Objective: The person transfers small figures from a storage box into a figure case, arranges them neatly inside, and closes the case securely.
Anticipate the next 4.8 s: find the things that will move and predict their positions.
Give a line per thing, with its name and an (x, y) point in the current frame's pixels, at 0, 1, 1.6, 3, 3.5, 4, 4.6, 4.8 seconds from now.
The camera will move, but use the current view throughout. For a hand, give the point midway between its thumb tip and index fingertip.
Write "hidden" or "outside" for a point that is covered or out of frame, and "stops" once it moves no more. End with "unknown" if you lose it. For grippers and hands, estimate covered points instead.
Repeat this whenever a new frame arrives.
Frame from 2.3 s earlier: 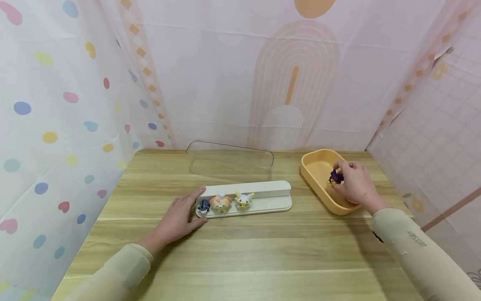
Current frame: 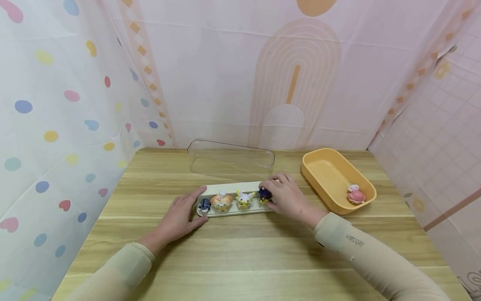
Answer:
pink and white figure: (356, 195) (356, 195) (356, 195) (352, 191) (339, 189) (331, 185) (340, 176) (340, 176)
right hand: (252, 194) (248, 191) (247, 193) (341, 194) (325, 186) (317, 183) (327, 171) (324, 173)

